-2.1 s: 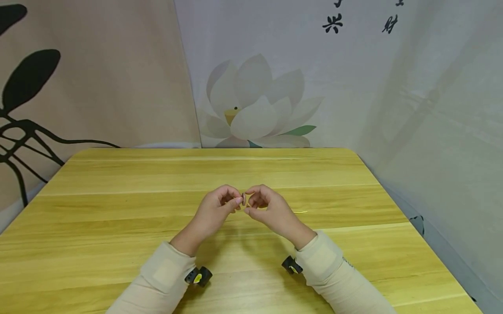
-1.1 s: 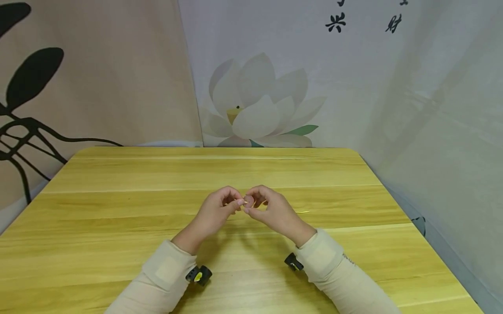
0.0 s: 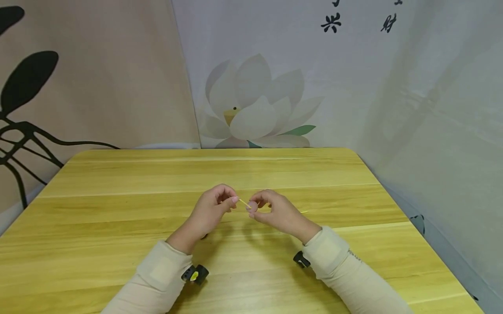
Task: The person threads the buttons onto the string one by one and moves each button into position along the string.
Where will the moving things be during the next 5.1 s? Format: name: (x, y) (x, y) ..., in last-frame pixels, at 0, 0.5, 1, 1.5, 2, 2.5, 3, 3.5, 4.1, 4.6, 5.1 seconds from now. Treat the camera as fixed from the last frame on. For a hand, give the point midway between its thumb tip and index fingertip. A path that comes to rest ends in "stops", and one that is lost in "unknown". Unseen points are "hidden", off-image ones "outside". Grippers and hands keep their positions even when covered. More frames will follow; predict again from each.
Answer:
yellow string: (248, 206) (249, 208) (250, 209) (252, 211) (252, 212) (252, 212) (252, 213) (253, 216) stops
pale pink button: (252, 207) (253, 210) (257, 214) (260, 218) (262, 221) stops
right hand: (244, 209) (247, 212) (251, 216) (255, 218) (257, 221) (258, 222) (259, 217) (259, 206) (254, 196) (247, 200) (240, 207)

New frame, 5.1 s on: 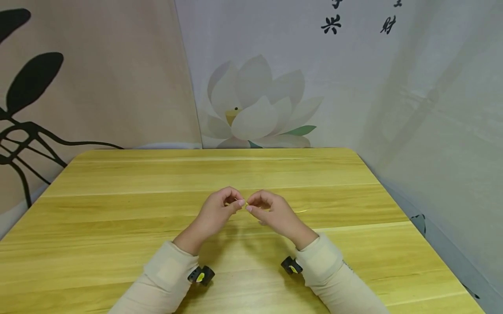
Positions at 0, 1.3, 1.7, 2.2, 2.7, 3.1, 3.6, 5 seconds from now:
yellow string: (251, 216) (256, 215) (257, 214) (259, 215) stops
left hand: (239, 201) (243, 203) (234, 200) (221, 202) (211, 205) (206, 214) (205, 225) (202, 237)
right hand: (242, 206) (247, 207) (248, 205) (250, 205) (254, 204) stops

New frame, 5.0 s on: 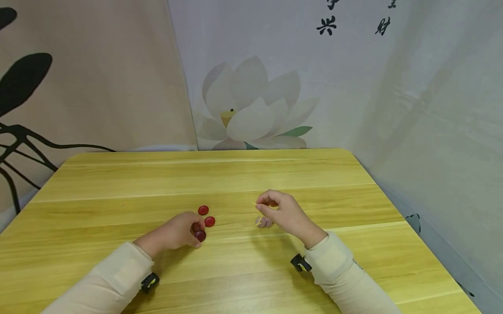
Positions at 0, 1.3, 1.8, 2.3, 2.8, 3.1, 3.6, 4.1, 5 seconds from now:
yellow string: (259, 220) (258, 221) (257, 222) (258, 222) (257, 222) (257, 222) (256, 222) (255, 221) (249, 213)
dark maroon button: (200, 235) (202, 223) (209, 215) (218, 208) (223, 203) (226, 202) (231, 201) (236, 203) (241, 207)
left hand: (198, 240) (201, 226) (207, 216) (215, 211) (220, 205) (224, 203) (229, 202) (233, 204) (239, 209)
right hand: (251, 206) (250, 208) (249, 209) (250, 209) (250, 211) (248, 210) (247, 211) (245, 211) (242, 212)

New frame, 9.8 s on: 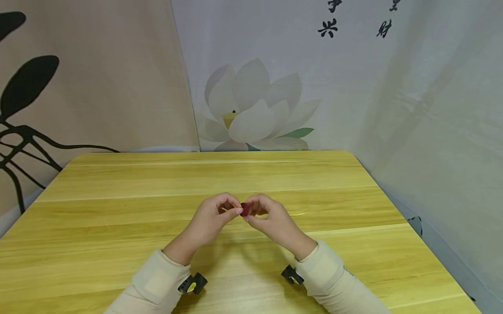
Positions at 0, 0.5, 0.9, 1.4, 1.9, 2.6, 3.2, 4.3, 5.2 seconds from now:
yellow string: (255, 216) (255, 218) (254, 217) (244, 213) (242, 216) (244, 221) stops
dark maroon button: (245, 209) (246, 211) (246, 211) (244, 214) (244, 218) (248, 225) (252, 227) stops
right hand: (239, 211) (236, 212) (236, 212) (236, 216) (237, 221) (242, 227) (246, 229) (250, 229) (249, 226)

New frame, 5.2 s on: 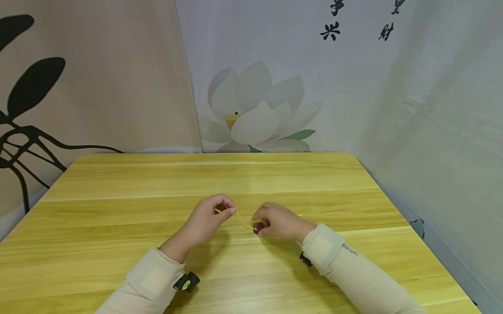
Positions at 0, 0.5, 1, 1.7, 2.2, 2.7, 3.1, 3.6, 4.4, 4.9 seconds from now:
left hand: (231, 210) (232, 209) (233, 209) (235, 208) (236, 207) (234, 207) (231, 203) (220, 200) (212, 209) (211, 217)
right hand: (251, 226) (245, 216) (243, 209) (235, 211) (235, 212) (236, 210) (238, 211) (242, 211) (245, 212) (246, 213)

